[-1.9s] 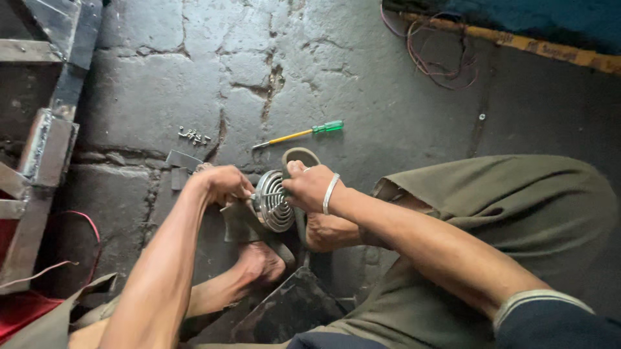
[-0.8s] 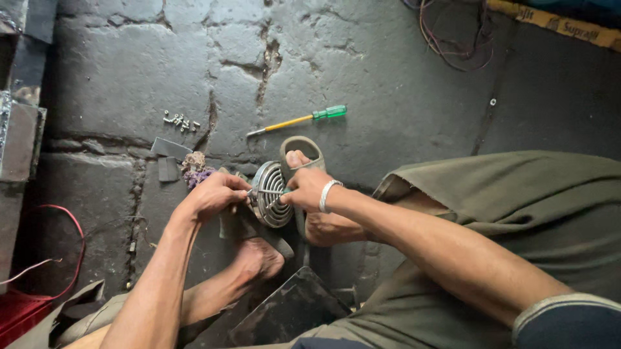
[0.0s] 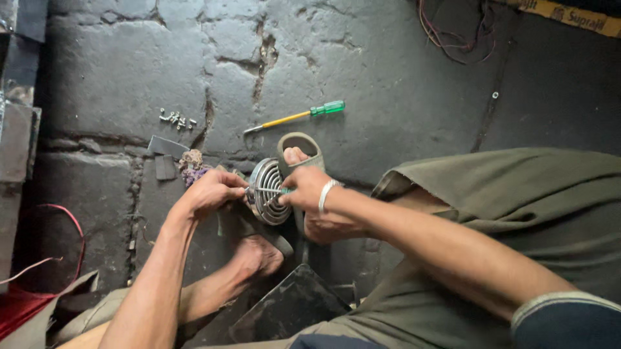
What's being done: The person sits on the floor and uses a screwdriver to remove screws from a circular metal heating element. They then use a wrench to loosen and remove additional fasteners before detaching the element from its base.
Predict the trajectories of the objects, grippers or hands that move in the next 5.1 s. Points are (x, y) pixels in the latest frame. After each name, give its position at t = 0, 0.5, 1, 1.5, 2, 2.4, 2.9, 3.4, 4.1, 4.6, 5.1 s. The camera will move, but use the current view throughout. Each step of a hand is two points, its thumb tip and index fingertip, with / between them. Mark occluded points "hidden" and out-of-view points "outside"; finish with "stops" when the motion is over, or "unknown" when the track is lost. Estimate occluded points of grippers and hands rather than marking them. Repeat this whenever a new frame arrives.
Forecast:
right hand: (282, 201)/(283, 186) (294, 196)/(283, 182) (289, 197)/(287, 183) (283, 195)/(285, 196) (281, 192)/(284, 185) (282, 190)/(288, 199) (288, 193)/(287, 185) (288, 194)/(291, 186) (290, 193)/(288, 185) (289, 189)/(295, 182) (290, 178)/(296, 178)

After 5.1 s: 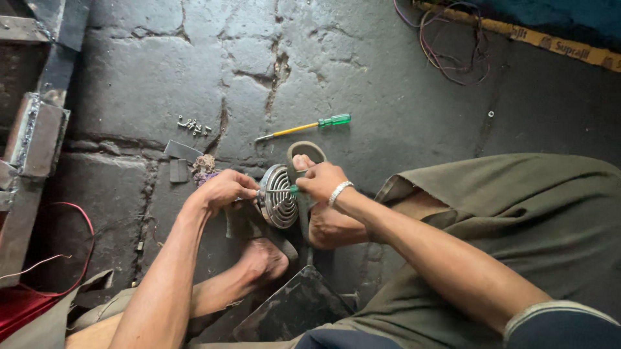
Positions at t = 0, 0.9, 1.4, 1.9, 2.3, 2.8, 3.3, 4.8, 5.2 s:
short green-handled screwdriver: (292, 189) (295, 180) (293, 185) (296, 177) (296, 173) (297, 181) (297, 181) (305, 177) (303, 161)
left hand: (256, 195)/(260, 195) (253, 190)/(259, 189) (253, 190)/(261, 188) (253, 190)/(260, 188) (254, 190)/(260, 187) (257, 190)/(260, 187) (259, 190)/(262, 183) (260, 190)/(261, 184) (256, 179)/(257, 177)
right hand: (298, 183)/(304, 183) (301, 175)/(298, 174) (302, 172)/(308, 181) (300, 180)/(297, 171) (302, 175)/(300, 172) (307, 167)/(306, 174) (306, 170)/(307, 178) (318, 167)/(317, 176) (320, 161)/(314, 166)

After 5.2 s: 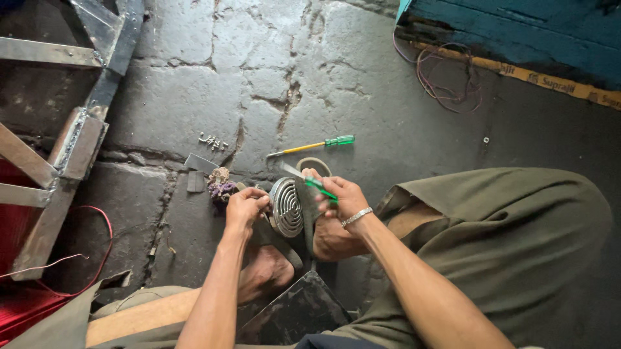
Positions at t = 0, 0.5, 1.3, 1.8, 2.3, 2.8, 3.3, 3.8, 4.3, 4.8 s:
short green-handled screwdriver: (310, 181) (324, 178) (300, 185) (271, 196) (268, 195) (267, 192) (283, 189) (339, 152) (345, 155) (351, 163)
small metal wrench: hidden (254, 199) (260, 196) (261, 198) (260, 201) (258, 200) (256, 201) (255, 200) (236, 201) hidden
left hand: (267, 197)/(268, 196) (261, 194)/(262, 193) (262, 195)/(260, 195) (265, 195)/(262, 196) (265, 196)/(263, 196) (264, 196)/(264, 198) (262, 196)/(263, 197) (259, 197)/(261, 197) (252, 202)/(249, 198) (243, 220)/(240, 215)
right hand: (326, 181)/(321, 186) (327, 181)/(321, 177) (283, 200)/(286, 198) (276, 205)/(278, 195) (272, 207)/(278, 191) (270, 206)/(279, 191) (286, 203)/(292, 189) (328, 160)/(333, 161) (330, 165)/(333, 165) (341, 173)/(342, 176)

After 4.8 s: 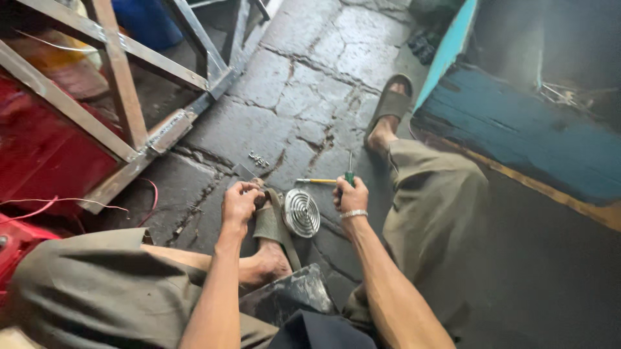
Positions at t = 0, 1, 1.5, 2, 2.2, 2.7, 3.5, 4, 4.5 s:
round chrome grille cover: (301, 213) (301, 213) (301, 213) (301, 213) (301, 213) (301, 213) (288, 209) stops
short green-handled screwdriver: (349, 174) (334, 208) (330, 206) (330, 209) (332, 207) (329, 215) (324, 204) (287, 208) (288, 205)
purple and beige rag: hidden (228, 168) (222, 169) (239, 223) (241, 200) (261, 256) (268, 237) stops
left hand: (258, 193)/(257, 189) (259, 166)/(259, 168) (245, 171)/(236, 171) (242, 224)/(237, 228) (231, 210)/(230, 213) (259, 255)/(255, 258) (262, 198)/(257, 192) (270, 206)/(263, 200) (273, 205)/(265, 202)
right hand: (340, 180)/(341, 183) (323, 202)/(322, 206) (319, 199)/(318, 202) (319, 204)/(319, 208) (320, 203)/(320, 208) (319, 211)/(320, 215) (312, 203)/(314, 202) (291, 205)/(291, 197) (294, 204)/(293, 196)

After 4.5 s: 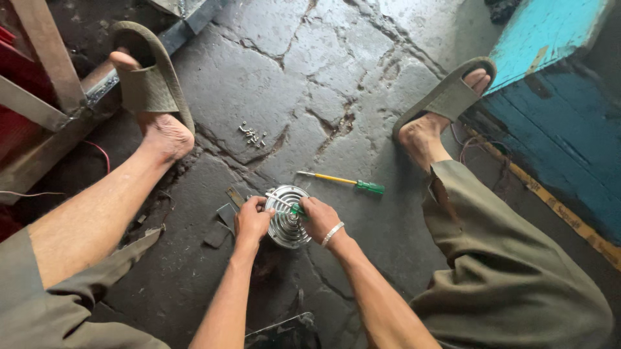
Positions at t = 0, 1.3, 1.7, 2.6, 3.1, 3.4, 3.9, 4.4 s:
round chrome grille cover: (288, 216) (296, 225) (293, 216) (311, 185) (292, 227) (288, 209) (249, 199) (210, 210)
short green-handled screwdriver: (292, 207) (325, 170) (335, 198) (343, 194) stops
round metal diaphragm disc: hidden hidden hidden (305, 236) (302, 219) (301, 212) (300, 202) (292, 204)
left hand: (274, 210)/(265, 201) (279, 218)/(271, 218) (275, 210)/(270, 210) (260, 191)/(267, 178) (225, 222)/(253, 189) (227, 206)/(264, 187) (197, 197)/(224, 182) (182, 228)/(194, 210)
right hand: (303, 217)/(304, 208) (311, 172)/(317, 173) (325, 205)/(326, 203) (379, 170)/(354, 167) (369, 192)/(330, 162) (336, 178)/(315, 175) (294, 214)/(305, 188) (291, 210)/(307, 183)

